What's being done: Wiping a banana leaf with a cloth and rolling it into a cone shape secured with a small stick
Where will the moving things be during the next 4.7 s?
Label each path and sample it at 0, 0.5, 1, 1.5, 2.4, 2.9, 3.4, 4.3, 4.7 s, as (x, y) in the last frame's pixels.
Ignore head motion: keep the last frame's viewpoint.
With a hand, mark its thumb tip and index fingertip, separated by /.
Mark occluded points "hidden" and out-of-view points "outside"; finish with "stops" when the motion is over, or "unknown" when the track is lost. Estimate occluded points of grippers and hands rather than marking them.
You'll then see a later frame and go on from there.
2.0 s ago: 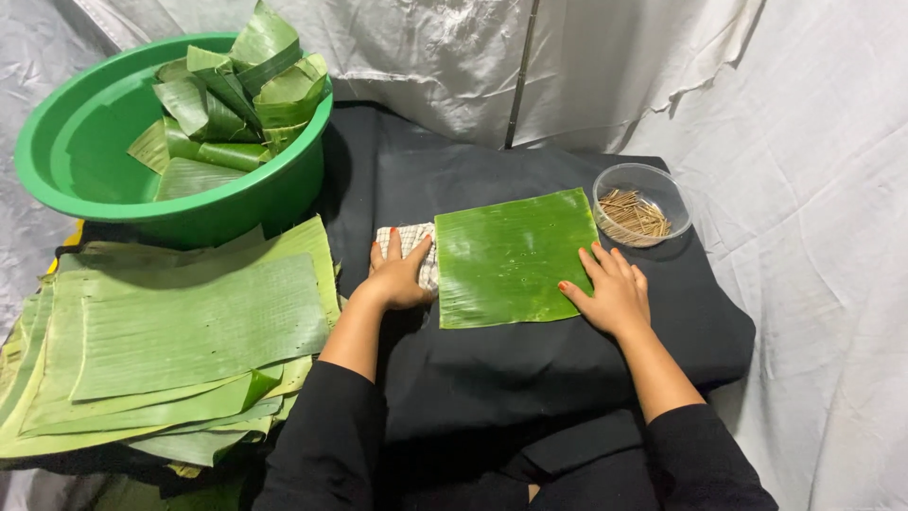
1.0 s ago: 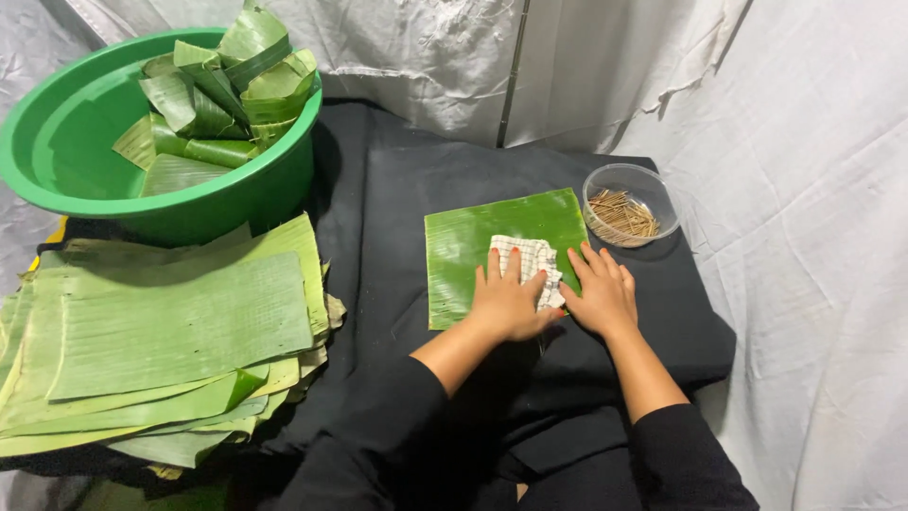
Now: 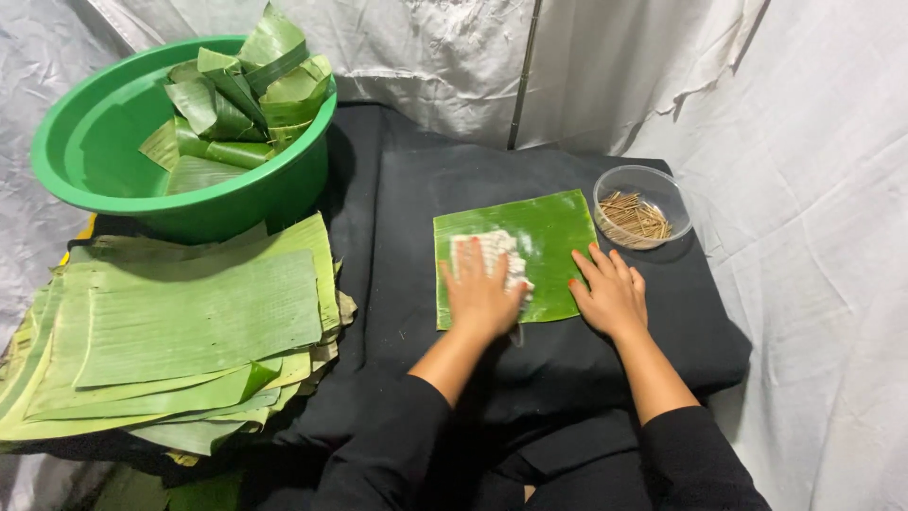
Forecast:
white checkered cloth: (488, 267) (497, 275) (488, 271) (518, 264) (511, 238) (453, 229) (515, 232) (510, 250) (455, 257)
left hand: (525, 283)/(504, 259) (538, 294)/(523, 267) (536, 294)/(518, 263) (559, 284)/(546, 255) (549, 254)/(536, 229) (493, 239)/(475, 217) (551, 250)/(539, 223) (547, 271)/(535, 244) (491, 278)/(478, 248)

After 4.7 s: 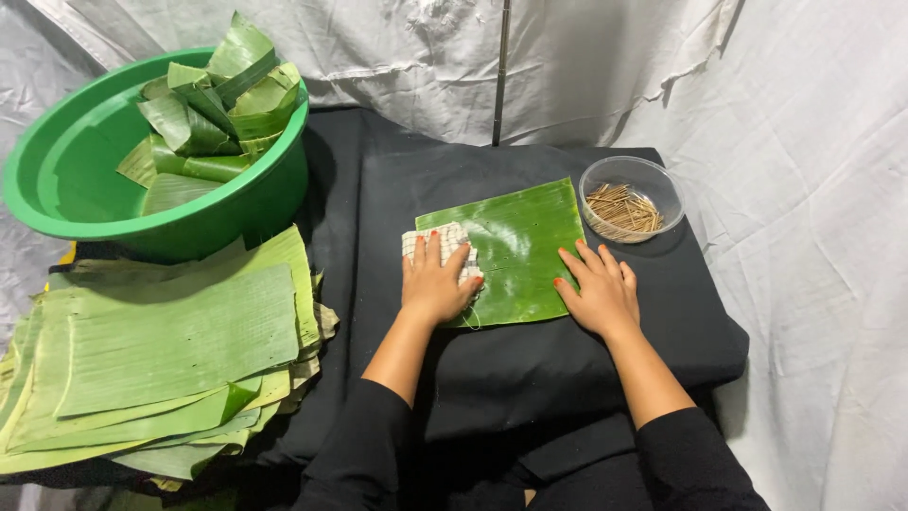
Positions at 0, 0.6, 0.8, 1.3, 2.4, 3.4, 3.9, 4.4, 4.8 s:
white checkered cloth: (441, 260) (494, 276) (463, 284) (472, 283) (488, 276) (494, 269) (446, 242) (492, 242) (451, 230)
left hand: (477, 279)/(465, 249) (534, 299)/(522, 266) (501, 309)/(491, 274) (514, 308)/(502, 274) (530, 301)/(515, 268) (532, 290)/(522, 259) (486, 257)/(471, 229) (527, 260)/(518, 232) (489, 241)/(474, 216)

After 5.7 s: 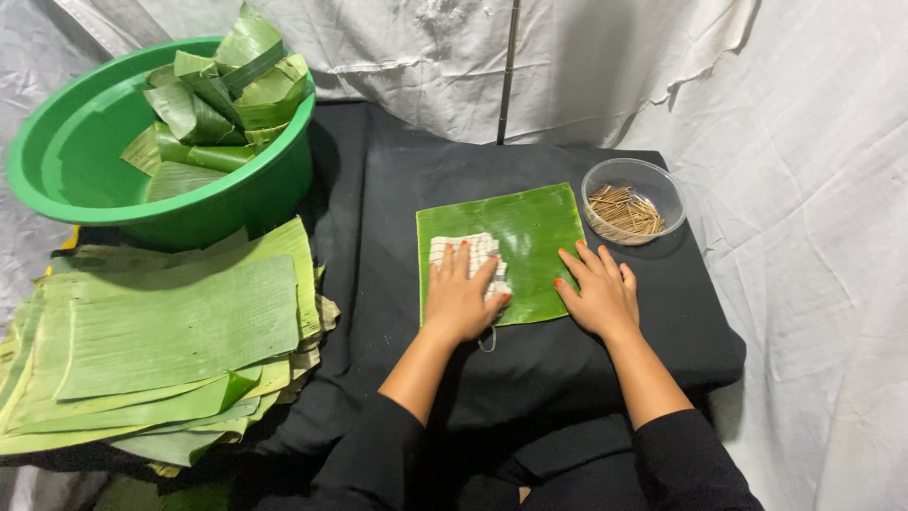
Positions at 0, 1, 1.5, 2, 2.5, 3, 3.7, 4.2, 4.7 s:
white checkered cloth: (468, 271) (456, 276) (522, 267) (528, 266) (543, 252) (465, 249) (543, 214) (516, 220) (532, 222)
left hand: (505, 293)/(493, 260) (427, 300)/(424, 266) (427, 306)/(428, 274) (432, 312)/(423, 271) stops
right hand: (559, 281)/(562, 255) (467, 275)/(465, 251) (492, 283)/(495, 253) (499, 284)/(498, 255) (517, 268)/(513, 237) (441, 273)/(434, 245) (512, 223)/(516, 199) (487, 233)/(487, 207) (499, 231)/(505, 208)

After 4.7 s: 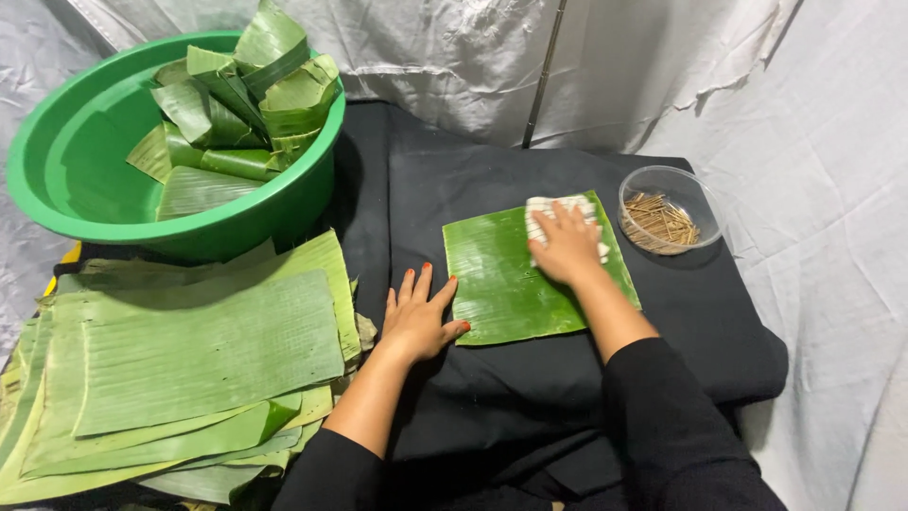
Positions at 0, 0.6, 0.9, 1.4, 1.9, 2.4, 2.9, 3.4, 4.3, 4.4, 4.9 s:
white checkered cloth: (565, 230) (577, 260) (574, 262) (542, 294) (607, 296) (539, 308) (642, 305) (704, 312) stops
glossy green banana leaf sheet: (536, 271) (536, 271) (536, 271) (536, 271) (536, 271) (536, 271) (536, 271) (536, 271) (548, 269) (548, 269) (555, 286)
left hand: (464, 324)/(451, 281) (465, 324)/(451, 282) (465, 325)/(453, 283) (467, 326)/(455, 282) (468, 326)/(455, 282) (467, 328)/(455, 284) (466, 328)/(455, 283) (470, 333)/(463, 289) (465, 337)/(474, 330) (462, 330)/(470, 322) (448, 303)/(455, 295)
right hand: (532, 240)/(534, 215) (543, 273)/(540, 242) (541, 276)/(538, 246) (512, 323)/(505, 285) (571, 313)/(569, 276) (508, 340)/(499, 302) (610, 326)/(605, 289) (673, 327)/(667, 294) (632, 321)/(631, 312) (635, 317)/(633, 312) (658, 302)/(660, 299)

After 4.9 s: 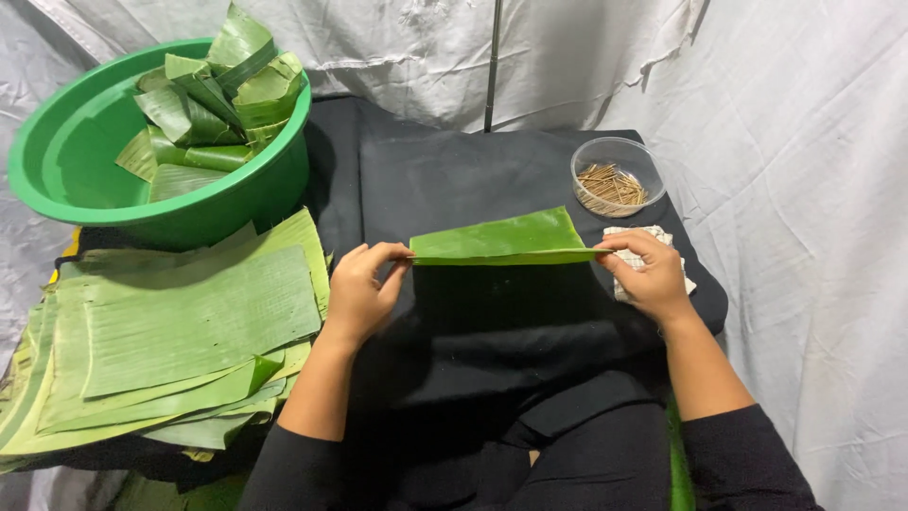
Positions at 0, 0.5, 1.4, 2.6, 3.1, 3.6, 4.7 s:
glossy green banana leaf sheet: (501, 244) (499, 260) (483, 264) (476, 259) (472, 252) (479, 256) (464, 273)
left hand: (407, 266)/(411, 256) (383, 207)/(385, 193) (393, 226)/(385, 208) (383, 223)/(378, 205) (372, 217)/(372, 210) (390, 241)/(391, 225) (410, 238)/(437, 213)
right hand: (597, 254)/(598, 251) (590, 192)/(592, 185) (525, 207)/(527, 191) (525, 216)/(523, 186) (527, 211)/(514, 183) (510, 215)/(506, 187) (522, 188)/(505, 179)

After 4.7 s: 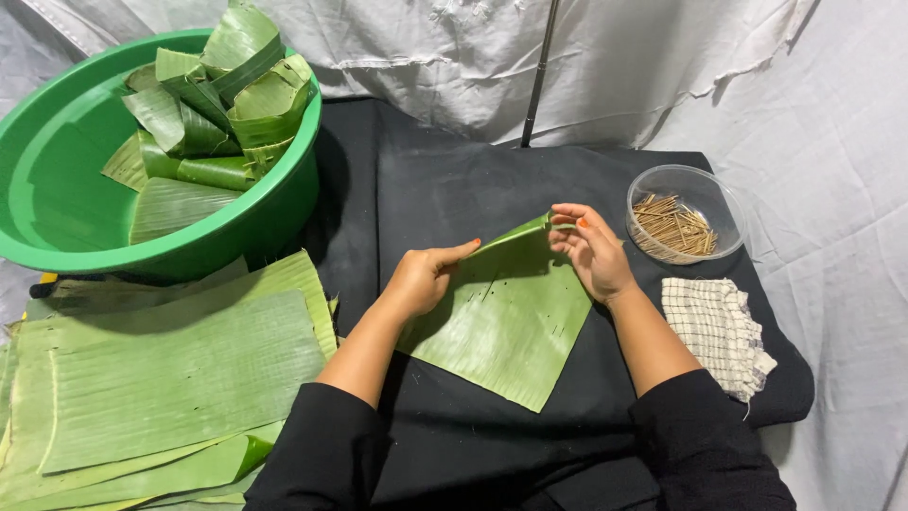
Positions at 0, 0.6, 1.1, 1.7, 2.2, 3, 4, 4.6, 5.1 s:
glossy green banana leaf sheet: (501, 309) (512, 306) (513, 306) (518, 291) (519, 284) (510, 253) (516, 260) (513, 272) (494, 249)
left hand: (443, 271)/(475, 244) (463, 268)/(472, 248) (452, 274)/(453, 257) (437, 272)/(433, 246) (422, 262)/(435, 253) (379, 211)/(409, 232) (437, 271)/(430, 277) (478, 315)/(495, 237) (458, 257)/(485, 224)
right hand: (579, 220)/(557, 205) (532, 266)/(529, 234) (533, 274)/(530, 240) (544, 276)/(536, 236) (547, 270)/(532, 255) (535, 273)/(528, 270) (556, 274)/(563, 270) (535, 303)/(543, 289) (537, 245)/(547, 207)

